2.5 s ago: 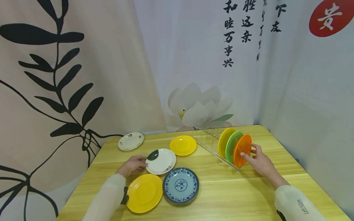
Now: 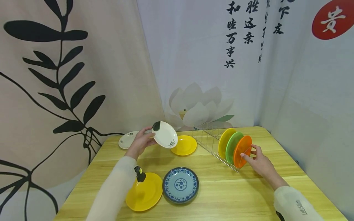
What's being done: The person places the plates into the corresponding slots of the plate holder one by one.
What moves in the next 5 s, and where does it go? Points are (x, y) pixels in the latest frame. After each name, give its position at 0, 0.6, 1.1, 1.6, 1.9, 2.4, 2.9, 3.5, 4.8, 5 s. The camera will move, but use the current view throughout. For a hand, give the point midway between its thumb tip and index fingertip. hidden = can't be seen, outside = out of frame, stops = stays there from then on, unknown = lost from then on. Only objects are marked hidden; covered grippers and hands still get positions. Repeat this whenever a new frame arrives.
white plate with dark green patch: (165, 134) (175, 130) (184, 128) (198, 125) (207, 125) (212, 127) (217, 133) (217, 137) stops
left hand: (151, 130) (161, 126) (171, 124) (184, 121) (193, 120) (201, 122) (209, 128) (203, 128) (154, 142) (141, 150)

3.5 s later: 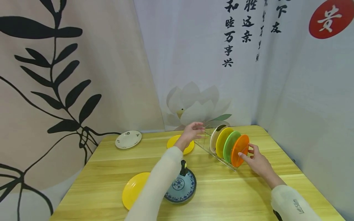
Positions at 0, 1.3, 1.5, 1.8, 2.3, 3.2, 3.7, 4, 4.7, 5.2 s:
yellow plate: (134, 189) (134, 189) (134, 189) (134, 189) (134, 189) (134, 189) (137, 194) (132, 191) (128, 173) (134, 154)
left hand: (200, 127) (151, 141) (138, 149) (126, 160) (123, 173) (128, 179) (128, 182) (124, 178) (116, 166) (122, 149)

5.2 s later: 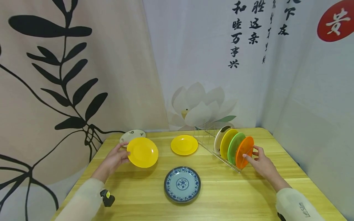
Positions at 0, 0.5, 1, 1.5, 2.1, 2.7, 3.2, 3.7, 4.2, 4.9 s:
yellow plate: (142, 152) (156, 144) (167, 136) (178, 130) (189, 124) (201, 122) (207, 122) (213, 127) (214, 134) (214, 134)
left hand: (127, 147) (141, 138) (153, 131) (164, 125) (176, 121) (188, 119) (195, 119) (203, 124) (198, 126) (193, 127)

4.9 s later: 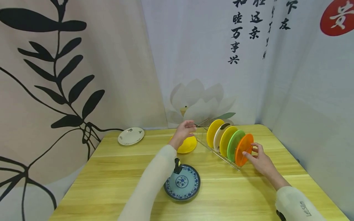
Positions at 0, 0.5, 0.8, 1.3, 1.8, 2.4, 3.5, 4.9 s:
yellow plate: (186, 144) (186, 144) (186, 144) (186, 144) (184, 143) (184, 143) (176, 142) (175, 128)
left hand: (192, 125) (177, 127) (168, 131) (164, 139) (166, 143) (167, 143) (162, 141) (161, 126)

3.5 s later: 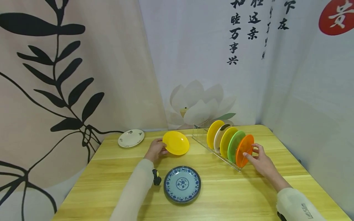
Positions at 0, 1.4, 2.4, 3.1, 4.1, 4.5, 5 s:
yellow plate: (176, 143) (175, 130) (189, 121) (199, 120) (207, 130) stops
left hand: (162, 142) (161, 128) (175, 119) (187, 118) (197, 123) (192, 124) (183, 130)

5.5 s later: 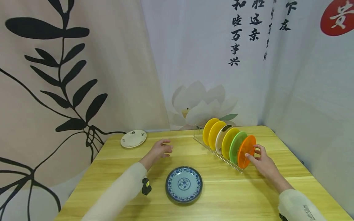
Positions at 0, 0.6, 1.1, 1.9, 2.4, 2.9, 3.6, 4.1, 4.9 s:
blue patterned plate: (184, 184) (184, 184) (184, 184) (185, 184) (184, 175) (181, 165) (179, 148) (180, 137) (183, 124)
left hand: (169, 143) (160, 167) (163, 176) (167, 177) (167, 171) (165, 161) (164, 146) (165, 136) (170, 123)

